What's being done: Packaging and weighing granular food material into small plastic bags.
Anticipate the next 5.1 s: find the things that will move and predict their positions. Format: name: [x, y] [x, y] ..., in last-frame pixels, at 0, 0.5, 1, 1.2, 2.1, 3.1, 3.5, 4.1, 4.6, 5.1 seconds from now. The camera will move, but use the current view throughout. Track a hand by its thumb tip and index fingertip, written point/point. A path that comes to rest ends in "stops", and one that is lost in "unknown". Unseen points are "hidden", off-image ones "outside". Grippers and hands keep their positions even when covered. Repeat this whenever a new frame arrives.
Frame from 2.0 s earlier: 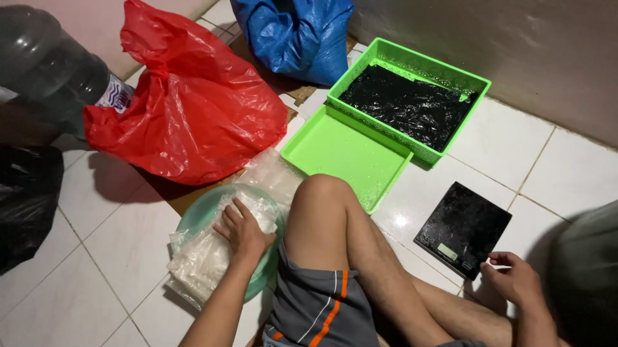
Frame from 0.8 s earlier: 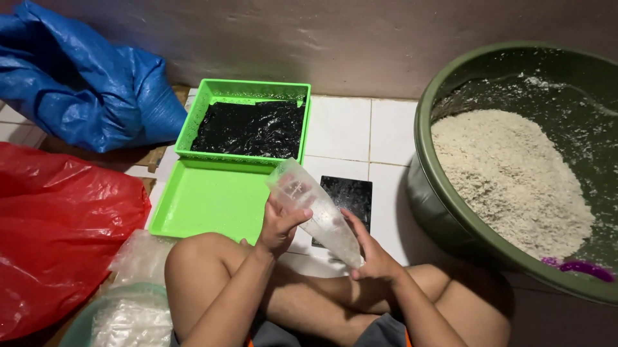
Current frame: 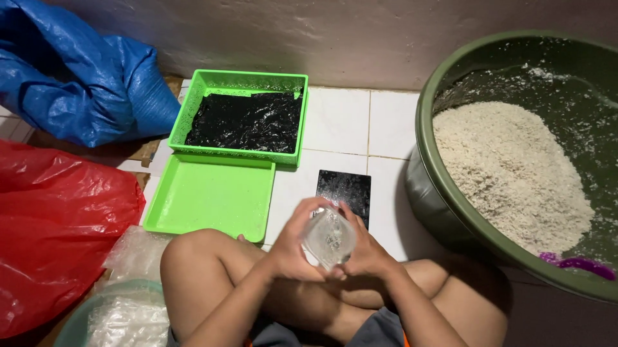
small clear plastic bag: [328, 238] [335, 238] [338, 243] [340, 246] [459, 196] [523, 137] [511, 138] [492, 132] [496, 130] [496, 130]
purple plastic scoop: [576, 264] [576, 264] [576, 264] [576, 264] [576, 264] [569, 234] [563, 200] [493, 186] [500, 188] [573, 174]
left hand: [342, 278]/[334, 203] [339, 280]/[332, 201] [341, 287]/[338, 203] [342, 289]/[341, 204] [477, 256]/[483, 122] [526, 183]/[525, 94] [526, 179]/[507, 104] [509, 173]/[482, 99] stops
right hand: [328, 278]/[344, 201] [318, 277]/[324, 206] [339, 274]/[338, 220] [310, 279]/[309, 219] [504, 262]/[512, 235] [599, 243]/[585, 253] [597, 222]/[600, 233] [498, 195]/[500, 199] [507, 199]/[507, 207] [608, 201]/[602, 205]

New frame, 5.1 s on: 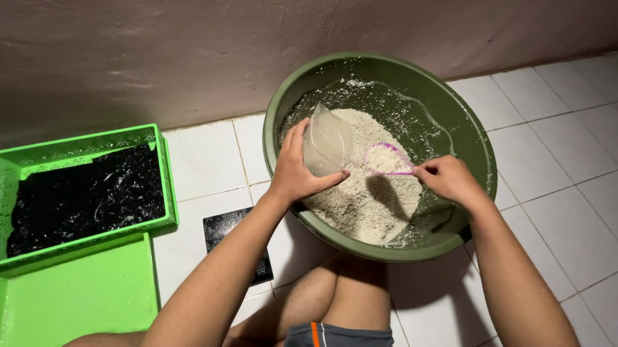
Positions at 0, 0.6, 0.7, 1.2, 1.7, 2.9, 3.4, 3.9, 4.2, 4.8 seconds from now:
purple plastic scoop: [391, 162] [403, 150] [409, 133] [352, 130] [393, 169] [389, 158] [362, 132] [408, 152] [366, 188] [390, 167]
left hand: [344, 176]/[310, 121] [342, 178]/[305, 115] [345, 177]/[302, 112] [345, 175]/[298, 112] [346, 179]/[305, 118] stops
right hand: [419, 174]/[418, 177] [436, 168]/[433, 170] [450, 159]/[449, 152] [394, 151]/[396, 154] [424, 176]/[427, 174] [417, 172]/[415, 174] [383, 155]/[397, 154] [443, 167]/[449, 165] [382, 195]/[380, 194] [413, 176]/[411, 182]

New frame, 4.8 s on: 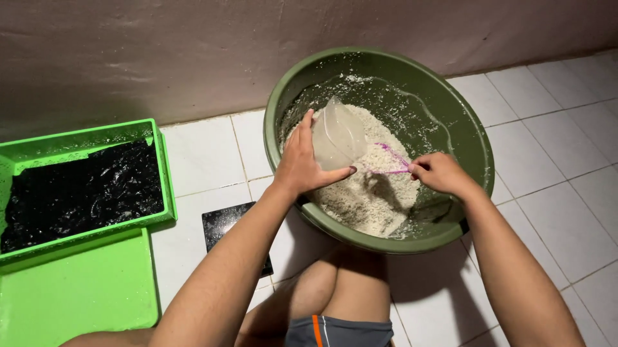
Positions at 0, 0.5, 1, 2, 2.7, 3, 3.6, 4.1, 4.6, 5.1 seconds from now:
purple plastic scoop: [391, 161] [396, 115] [417, 98] [390, 172] [363, 182] [374, 174] [392, 160] [408, 130] [354, 127] [395, 133]
right hand: [413, 170]/[411, 175] [438, 137]/[432, 134] [462, 112]/[475, 117] [413, 173]/[414, 181] [372, 186]/[375, 191] [391, 179]/[392, 188] [415, 170]/[412, 177] [437, 152]/[436, 153] [385, 146]/[386, 144] [422, 149]/[426, 141]

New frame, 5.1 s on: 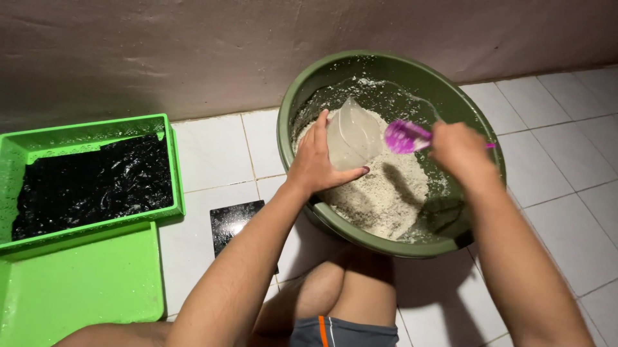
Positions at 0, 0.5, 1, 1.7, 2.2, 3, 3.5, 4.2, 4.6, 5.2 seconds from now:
purple plastic scoop: [409, 137] [377, 168] [412, 163] [422, 115] [401, 108] [380, 177] [409, 160] [408, 164] [426, 125] [384, 120]
right hand: [436, 155]/[440, 147] [390, 166]/[390, 168] [435, 173]/[434, 174] [465, 139]/[458, 137] [439, 130]/[439, 131] [391, 179]/[392, 183] [428, 170]/[426, 170] [432, 177]/[428, 177] [460, 148]/[455, 143] [413, 142]/[417, 139]

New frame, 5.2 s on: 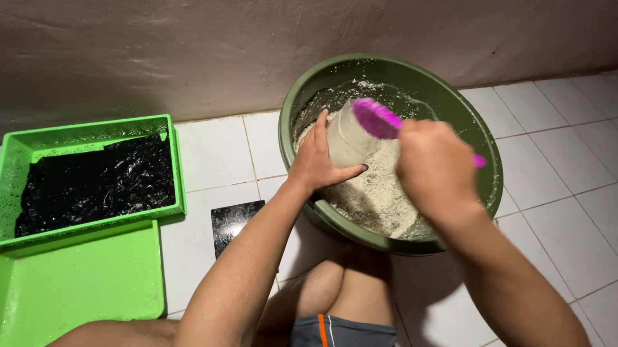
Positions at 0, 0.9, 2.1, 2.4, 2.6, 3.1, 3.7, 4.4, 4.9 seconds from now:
small clear plastic bag: [351, 136] [352, 132] [353, 134] [349, 135] [349, 135] [353, 149] [347, 145] [368, 132] [334, 112]
purple plastic scoop: [380, 120] [378, 199] [407, 117] [377, 122] [380, 115] [374, 200] [383, 203] stops
left hand: [360, 169]/[325, 111] [361, 168]/[325, 111] [365, 167]/[325, 108] [360, 167]/[325, 110] [359, 168]/[323, 110] [328, 151]/[326, 111] [319, 135]/[316, 106] [336, 137]/[322, 106] [279, 117]/[258, 73]
right hand: [408, 141]/[412, 138] [395, 199]/[395, 205] [445, 139]/[442, 132] [401, 140]/[406, 141] [407, 134]/[413, 133] [396, 206]/[397, 208] [371, 154]/[370, 156] [387, 138]/[390, 135] [364, 130]/[364, 129]

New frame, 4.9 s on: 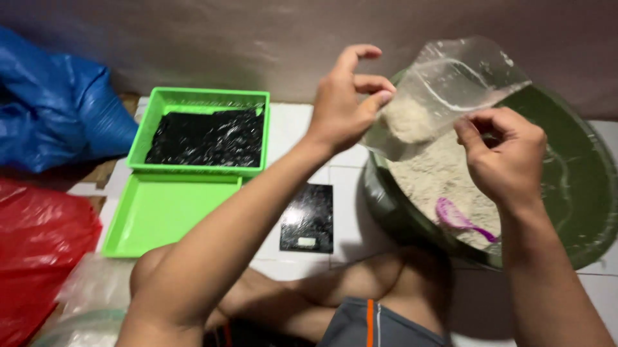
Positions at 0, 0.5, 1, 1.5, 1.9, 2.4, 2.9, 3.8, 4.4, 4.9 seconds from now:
small clear plastic bag: [439, 96] [298, 187] [303, 197] [309, 202] stops
purple plastic scoop: [461, 218] [461, 218] [461, 218] [461, 218] [461, 218] [461, 218] [451, 216] [439, 218] [429, 174] [439, 169]
left hand: [382, 97]/[376, 55] [278, 193]/[269, 167] [283, 204]/[282, 183] [281, 210]/[287, 194] [276, 218]/[278, 201] [275, 223]/[275, 205] [274, 229]/[273, 211] [279, 226]/[277, 209] stops
right hand: [462, 124]/[463, 123] [327, 196]/[326, 196] [331, 216]/[328, 210] [341, 227]/[339, 215] [340, 233]/[338, 209] [473, 196]/[479, 181] [471, 236]/[469, 232] [458, 223]/[466, 227] [457, 182]/[457, 192] [458, 179]/[452, 177]

